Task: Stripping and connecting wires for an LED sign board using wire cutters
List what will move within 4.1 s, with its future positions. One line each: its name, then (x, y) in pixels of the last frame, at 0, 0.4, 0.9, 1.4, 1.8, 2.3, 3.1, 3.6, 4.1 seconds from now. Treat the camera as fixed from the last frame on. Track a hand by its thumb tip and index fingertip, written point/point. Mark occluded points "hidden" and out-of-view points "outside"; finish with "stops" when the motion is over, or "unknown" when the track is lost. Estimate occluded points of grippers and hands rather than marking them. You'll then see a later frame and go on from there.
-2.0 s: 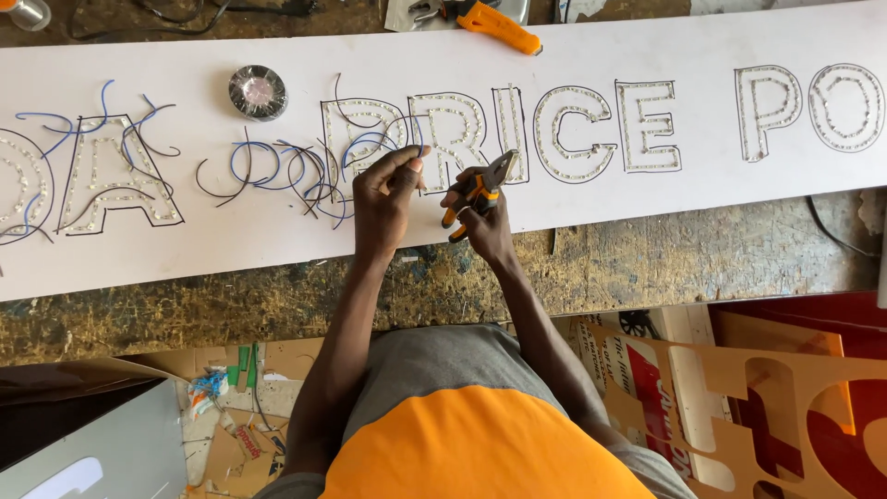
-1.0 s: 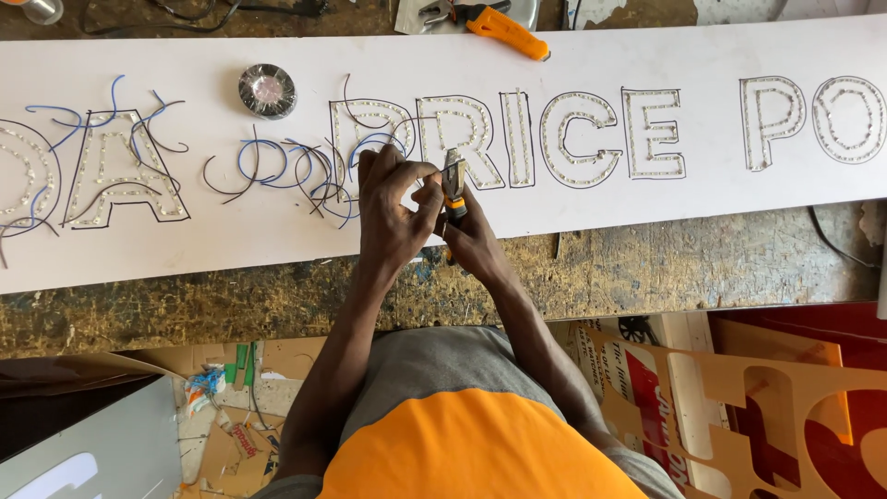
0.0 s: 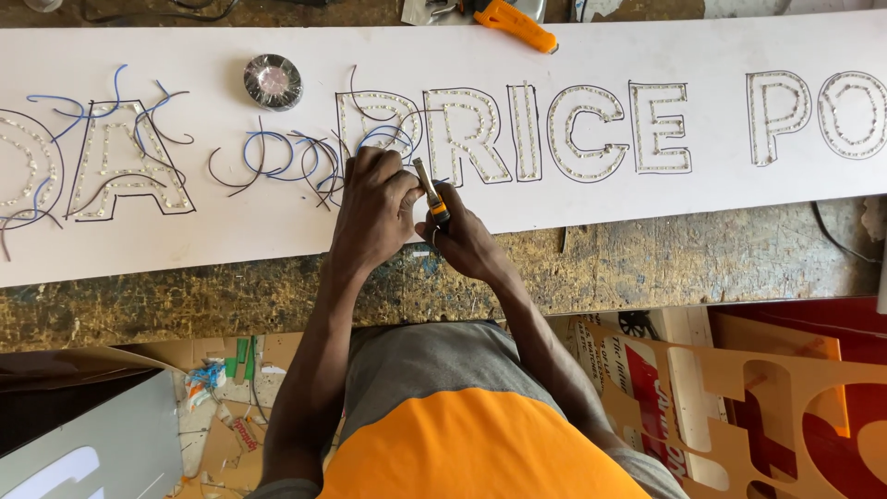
orange and black pliers: (435, 204) (427, 207) (388, 224) (463, 213) (582, 217) (556, 213) (469, 197) (464, 188) (461, 184)
short blue wire: (414, 169) (384, 167) (327, 163) (337, 141) (525, 172) (501, 178) stops
short black wire: hidden hidden hidden hidden hidden hidden (443, 186) (445, 177) (430, 164)
bit of silver solder wire: hidden hidden hidden hidden hidden hidden (455, 230) (449, 220) (444, 211)
left hand: (420, 190)/(414, 196) (386, 183)/(392, 177) (334, 179)/(350, 187) (342, 148)/(360, 160) (529, 173)/(528, 183) (411, 181)/(435, 171) (432, 190)/(439, 185) (441, 184)/(449, 179) (426, 169)/(417, 189)
right hand: (419, 232)/(424, 200) (403, 233)/(403, 207) (386, 255)/(376, 207) (434, 218)/(458, 193) (552, 218)/(570, 201) (530, 238)/(529, 203) (443, 218)/(441, 181) (453, 206)/(440, 155) (439, 198)/(440, 173)

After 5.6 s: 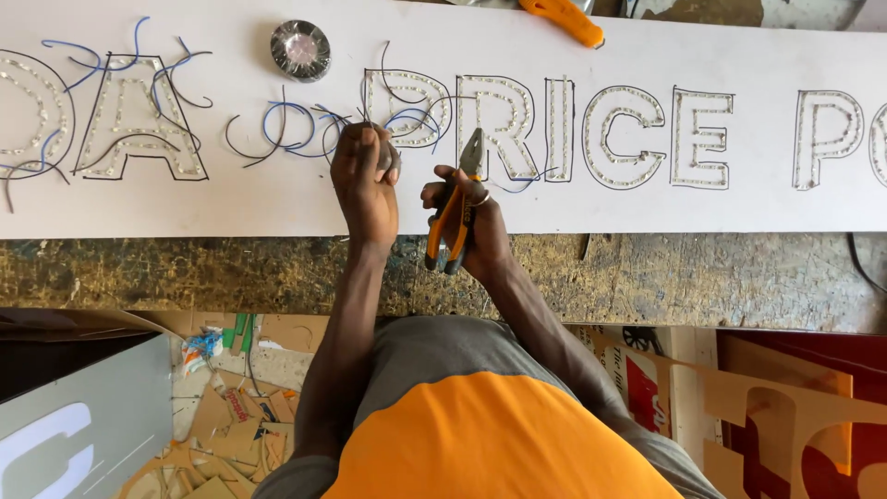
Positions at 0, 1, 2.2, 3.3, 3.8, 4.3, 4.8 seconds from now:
orange and black pliers: (462, 191) (455, 189) (517, 151) (490, 174) (472, 166) (457, 171) (470, 183)
short black wire: (366, 115) hidden hidden (416, 92) (458, 128) (444, 145) (442, 160)
bit of silver solder wire: (480, 200) (450, 223) outside hidden hidden hidden hidden
left hand: (368, 132)/(382, 136) (458, 249)/(459, 227) outside (387, 84)/(433, 75) (445, 135)/(454, 132) (435, 166)/(437, 168) (427, 157)/(440, 162)
right hand: (463, 177)/(438, 168) (430, 232)/(438, 158) (510, 151)/(498, 124) (466, 193)/(472, 154) (453, 202)/(450, 158) (444, 204)/(452, 162) (446, 209)/(451, 185)

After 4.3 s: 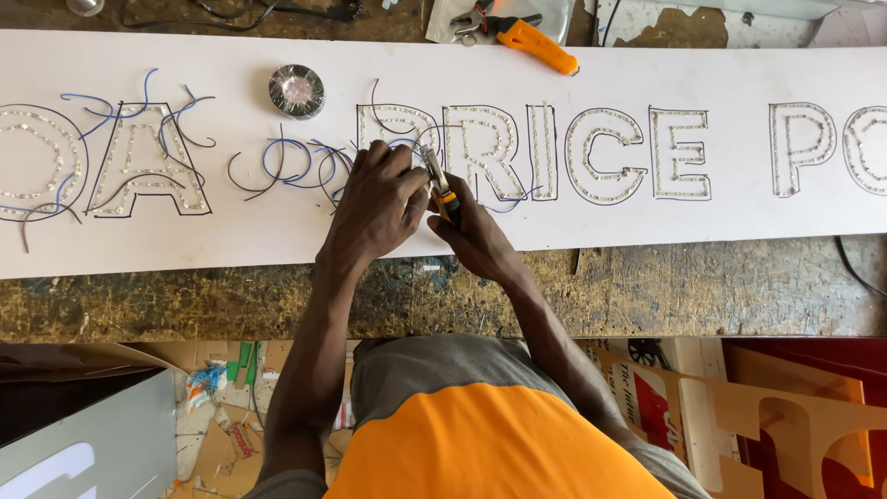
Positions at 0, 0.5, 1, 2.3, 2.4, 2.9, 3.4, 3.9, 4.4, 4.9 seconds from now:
orange and black pliers: (442, 191) (455, 202) (444, 204) (561, 223) (536, 221) (513, 181) (474, 177) (476, 195) (469, 188) (436, 184)
short black wire: (424, 166) (420, 176) (407, 161) (516, 183) stops
curved blue wire: (401, 140) (401, 140) (401, 140) (401, 140) (401, 140) (404, 142) (457, 148) (458, 179) (435, 180) (407, 167)
left hand: (420, 188)/(423, 189) (410, 179)/(424, 183) (408, 171)/(415, 175) (453, 155)/(462, 142) (410, 157)/(428, 145) (422, 150)/(426, 155) (450, 154)/(455, 153) (460, 181)/(461, 179) (432, 186)/(441, 177) (408, 177)/(412, 169)
right hand: (431, 223)/(438, 183) (433, 227)/(438, 205) (425, 228)/(427, 202) (544, 222)/(552, 211) (528, 245)/(532, 221) (490, 208)/(493, 160) (457, 213)/(453, 167) (443, 220)/(441, 174) (438, 201)/(443, 175) (420, 205)/(430, 164)

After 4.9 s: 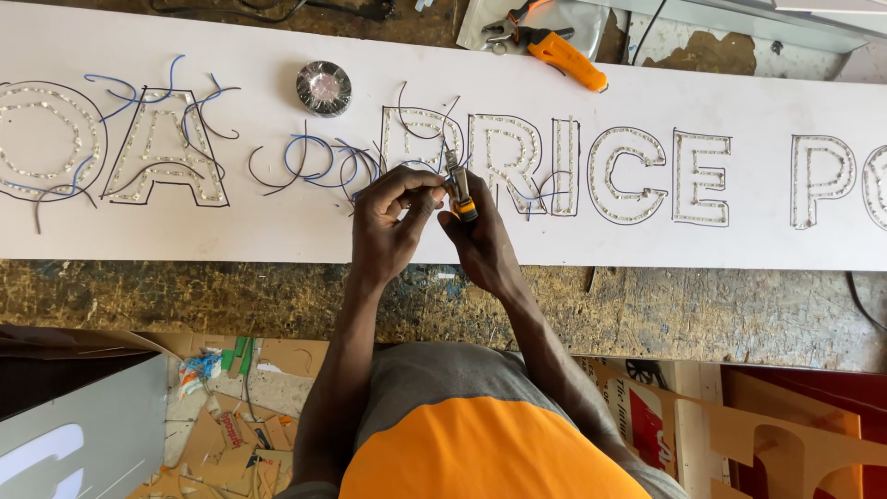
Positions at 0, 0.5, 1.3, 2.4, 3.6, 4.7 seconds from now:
orange and black pliers: (460, 195) (444, 201) (422, 201) (460, 225) (437, 192) (460, 187)
curved blue wire: (441, 182) (412, 174) (368, 147) (359, 141) (409, 151) (427, 175)
left hand: (438, 190)/(443, 182) (430, 192)/(417, 169) (376, 172)/(386, 178) (362, 164)/(373, 161) (406, 159)/(417, 158) (417, 184)/(417, 178)
right hand: (442, 216)/(455, 175) (436, 221)/(442, 192) (409, 224)/(401, 193) (447, 237)/(445, 216) (417, 208)/(425, 182) (435, 215)/(434, 189)

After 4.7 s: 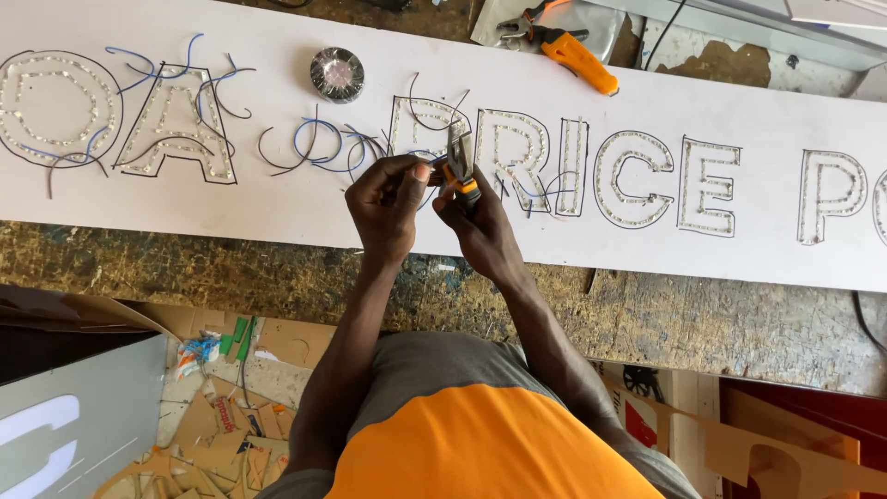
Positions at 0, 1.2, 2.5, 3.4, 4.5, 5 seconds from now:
orange and black pliers: (463, 177) (479, 203) (475, 206) (549, 218) (532, 225) (504, 193)
curved blue wire: (431, 162) (455, 192) (405, 173) (436, 107) (552, 167) (552, 167)
curved blue wire: (420, 151) (420, 151) (420, 151) hidden (441, 162) (503, 183)
left hand: (420, 171)/(421, 166) (455, 196)/(467, 186) (433, 199)/(443, 190) (420, 124)/(430, 138) (427, 162)/(446, 162) (491, 190)/(506, 184)
right hand: (436, 203)/(437, 178) (462, 186)/(478, 185) (450, 206)/(458, 184) (519, 211)/(542, 195) (500, 219)/(509, 217) (479, 189)/(482, 153)

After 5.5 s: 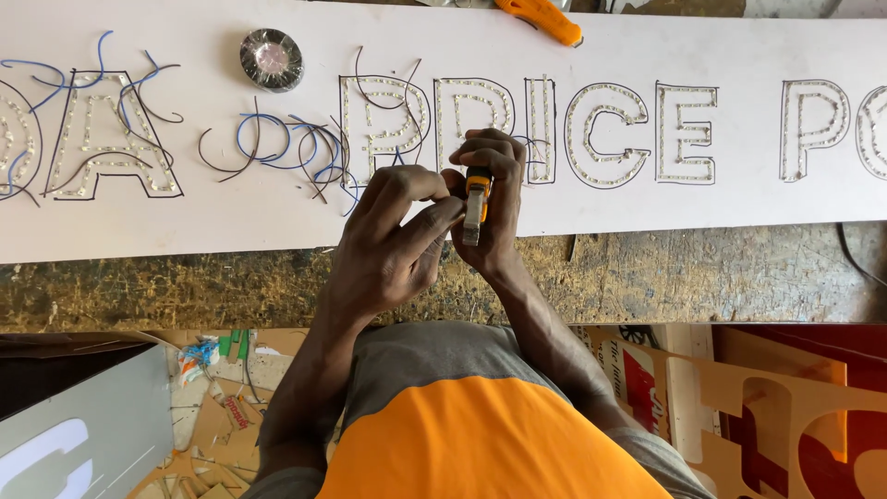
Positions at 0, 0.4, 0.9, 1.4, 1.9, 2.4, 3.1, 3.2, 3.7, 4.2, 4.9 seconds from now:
orange and black pliers: (477, 194) (459, 201) (438, 167) (464, 173) (439, 162) (431, 164) (406, 169) (407, 170) (505, 184) (526, 196) (479, 156)
curved blue wire: (459, 202) (417, 174) (369, 139) (289, 63) (417, 130) (409, 151) (326, 123) (338, 117) (404, 100) (490, 134) hidden
thin dark wire: (406, 87) (406, 87) (406, 87) (406, 87) (406, 87) (406, 87) (406, 87) (406, 87) (406, 87) (408, 82) (433, 103)
left hand: (456, 211)/(469, 209) (431, 194)/(441, 208) (402, 135)/(420, 142) (319, 96)/(341, 79) (403, 141)/(407, 144) (403, 160)/(396, 162) (337, 134)/(355, 142) (347, 123)/(361, 136) (397, 106)/(418, 115) (402, 110)/(407, 100) (435, 90)/(435, 97)
right hand: (449, 168)/(463, 157) (440, 187)/(444, 181) (412, 183)/(415, 162) (431, 176)/(436, 165) (419, 191)/(412, 152) (416, 190)/(420, 175) (397, 201)/(390, 165) (397, 184)/(388, 166) (466, 180)/(500, 158) (499, 192)/(511, 165) (445, 180)/(446, 130)

